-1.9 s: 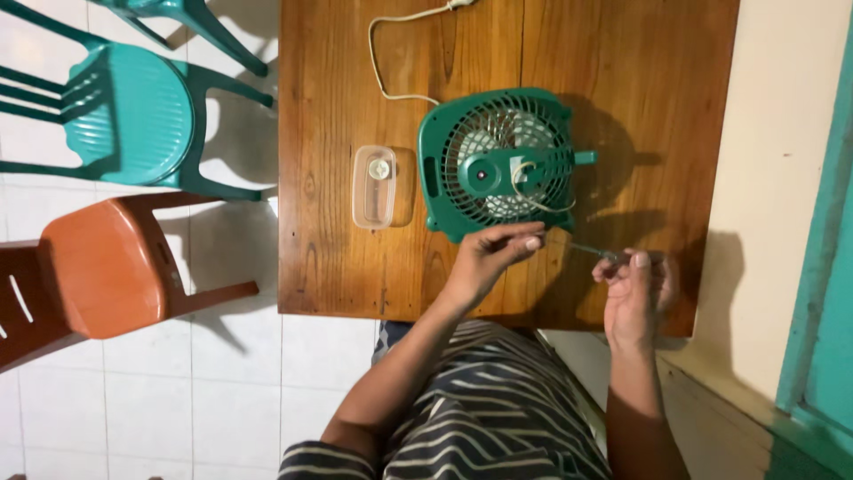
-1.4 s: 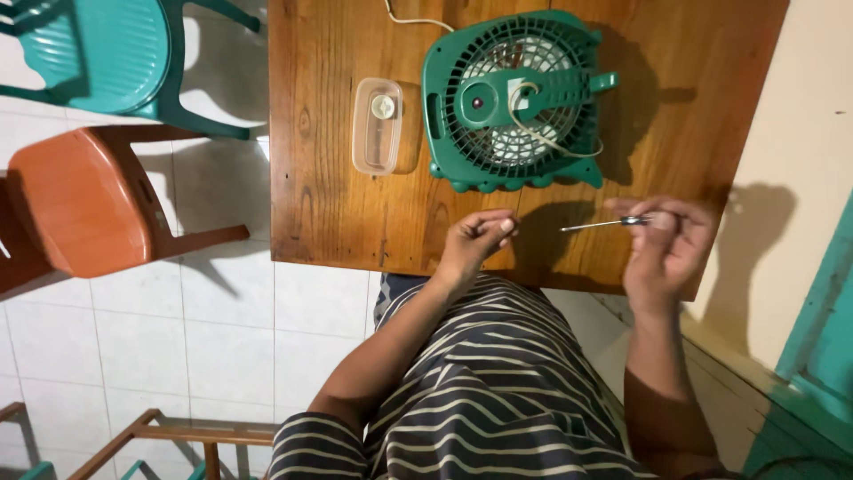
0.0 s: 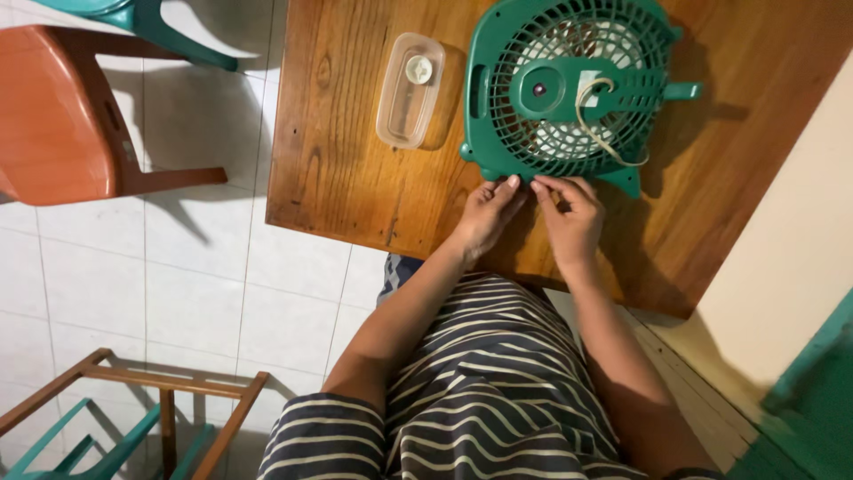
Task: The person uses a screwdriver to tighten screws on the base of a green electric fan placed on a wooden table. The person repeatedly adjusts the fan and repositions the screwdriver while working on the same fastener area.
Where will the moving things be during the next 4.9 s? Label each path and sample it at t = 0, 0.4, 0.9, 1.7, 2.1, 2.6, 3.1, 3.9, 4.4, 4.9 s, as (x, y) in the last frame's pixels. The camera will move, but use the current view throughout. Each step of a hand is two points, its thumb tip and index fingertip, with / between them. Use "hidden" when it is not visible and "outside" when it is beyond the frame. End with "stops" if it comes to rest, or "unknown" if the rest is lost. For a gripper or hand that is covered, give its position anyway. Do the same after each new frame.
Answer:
green electric fan: (569, 91) (565, 81) (570, 86) (587, 96) (583, 126) (585, 110) (583, 110) (580, 105) (583, 106) (579, 86)
small screwdriver: (561, 204) (558, 197) hidden hidden (591, 231) (562, 213) (561, 202) (558, 203) (560, 192) (554, 176)
right hand: (534, 185)/(540, 177) (536, 178)/(540, 171) (534, 178)/(538, 172) (691, 238)/(653, 233) (593, 235)/(593, 216) (555, 217)/(563, 201) (551, 203)/(560, 193) (549, 205)/(560, 190) (551, 199)/(558, 180) (548, 174)/(556, 167)

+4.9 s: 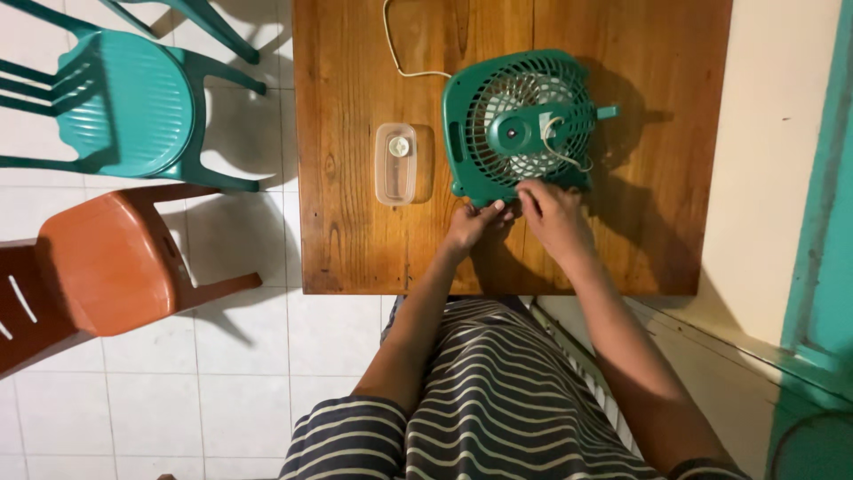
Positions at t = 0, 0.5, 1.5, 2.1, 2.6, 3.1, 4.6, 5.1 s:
left hand: (500, 204)/(505, 208) (490, 215)/(485, 212) (472, 206)/(473, 206) (472, 207)/(472, 206) (472, 206)/(472, 204) (474, 207)/(473, 206) (471, 205)/(470, 203) (468, 204)/(467, 203)
right hand: (520, 194)/(525, 188) (521, 207)/(524, 195) (526, 209)/(516, 189) (521, 214)/(521, 198) (521, 211)/(523, 195) (523, 212)/(523, 192) (520, 210)/(516, 189) (529, 213)/(519, 187)

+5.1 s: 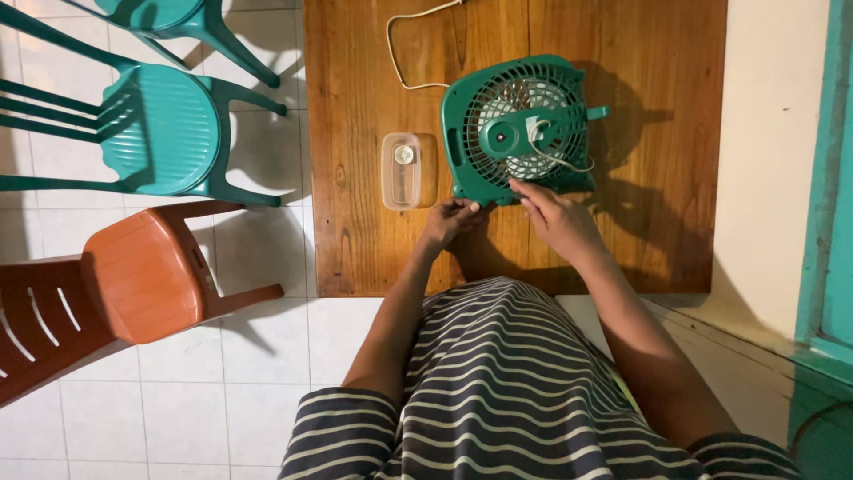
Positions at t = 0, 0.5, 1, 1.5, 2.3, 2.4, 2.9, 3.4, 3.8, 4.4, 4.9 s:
right hand: (525, 205)/(514, 180) (511, 214)/(522, 200) (515, 208)/(509, 193) (514, 211)/(512, 194) (513, 209)/(524, 195) (516, 208)/(519, 192) (519, 209)/(523, 194) (515, 208)/(527, 195) (517, 208)/(512, 192) (519, 209)/(526, 198) (523, 208)/(533, 195)

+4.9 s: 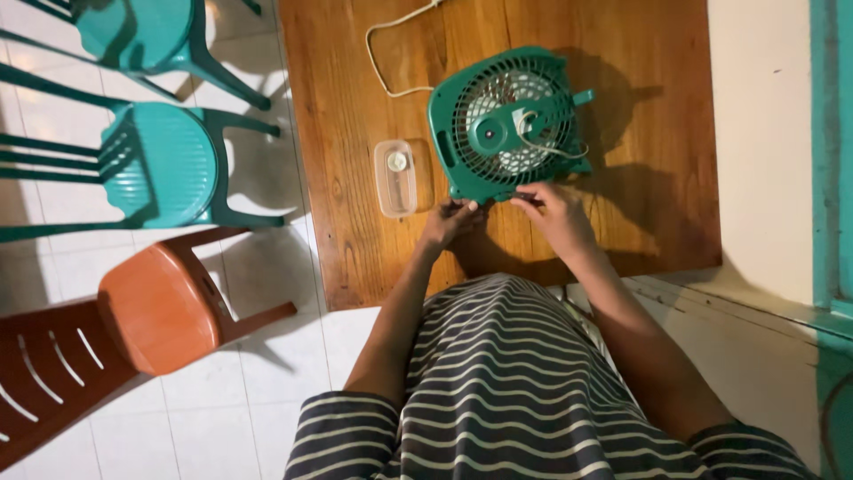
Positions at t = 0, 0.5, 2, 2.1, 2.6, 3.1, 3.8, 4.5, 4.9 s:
right hand: (514, 204)/(522, 190) (519, 220)/(527, 207) (514, 211)/(521, 201) (511, 210)/(524, 205) (517, 208)/(512, 194) (515, 199)/(525, 192) (513, 204)/(524, 198) (517, 215)/(523, 203) (508, 201)/(521, 196)

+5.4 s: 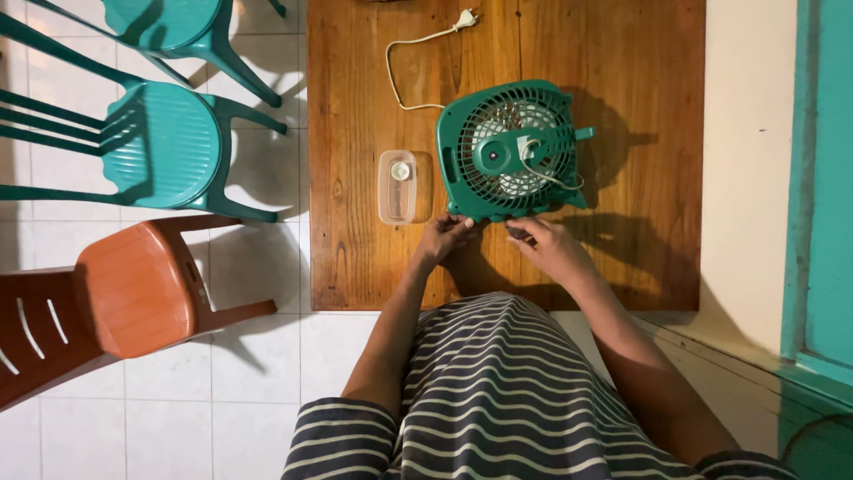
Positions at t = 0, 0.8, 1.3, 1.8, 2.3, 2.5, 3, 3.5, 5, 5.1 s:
small screwdriver: (516, 232) (510, 218) (514, 216) (520, 229) (531, 237) (527, 224) (523, 227) (514, 214) (525, 238) (524, 232)
right hand: (510, 237)/(511, 222) (507, 224)/(501, 210) (506, 222)/(510, 207) (517, 235)/(518, 222) (519, 226)/(533, 233) (521, 224)/(523, 214) (512, 229)/(521, 220) (505, 215)/(510, 208) (517, 243)/(522, 229) (514, 233)/(524, 226)

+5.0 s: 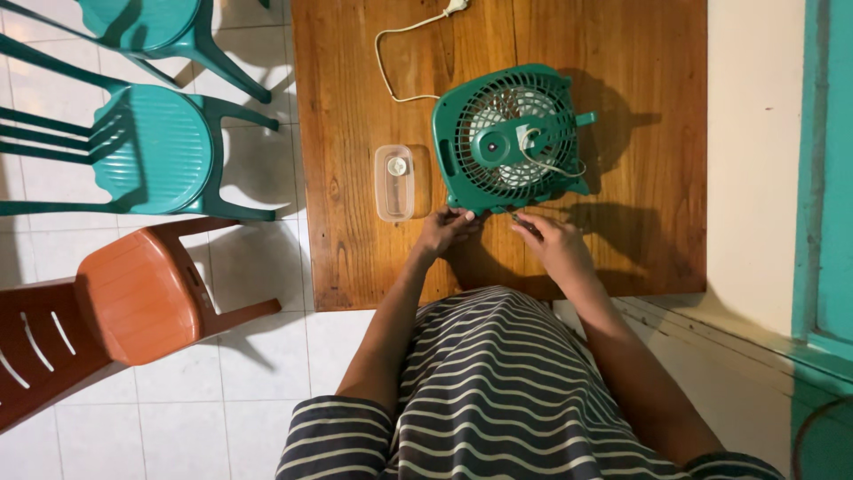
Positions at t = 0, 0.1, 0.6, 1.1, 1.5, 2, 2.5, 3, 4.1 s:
small screwdriver: (525, 225) (523, 220) (524, 216) (518, 206) (512, 210) (518, 212) (510, 206) stops
right hand: (516, 231)/(521, 216) (513, 221)/(523, 213) (520, 222)/(515, 204) (506, 204)/(529, 213) (504, 215)/(505, 201) (509, 217)/(509, 203) (499, 211)/(508, 201) (498, 211)/(503, 204) (501, 219)/(500, 204)

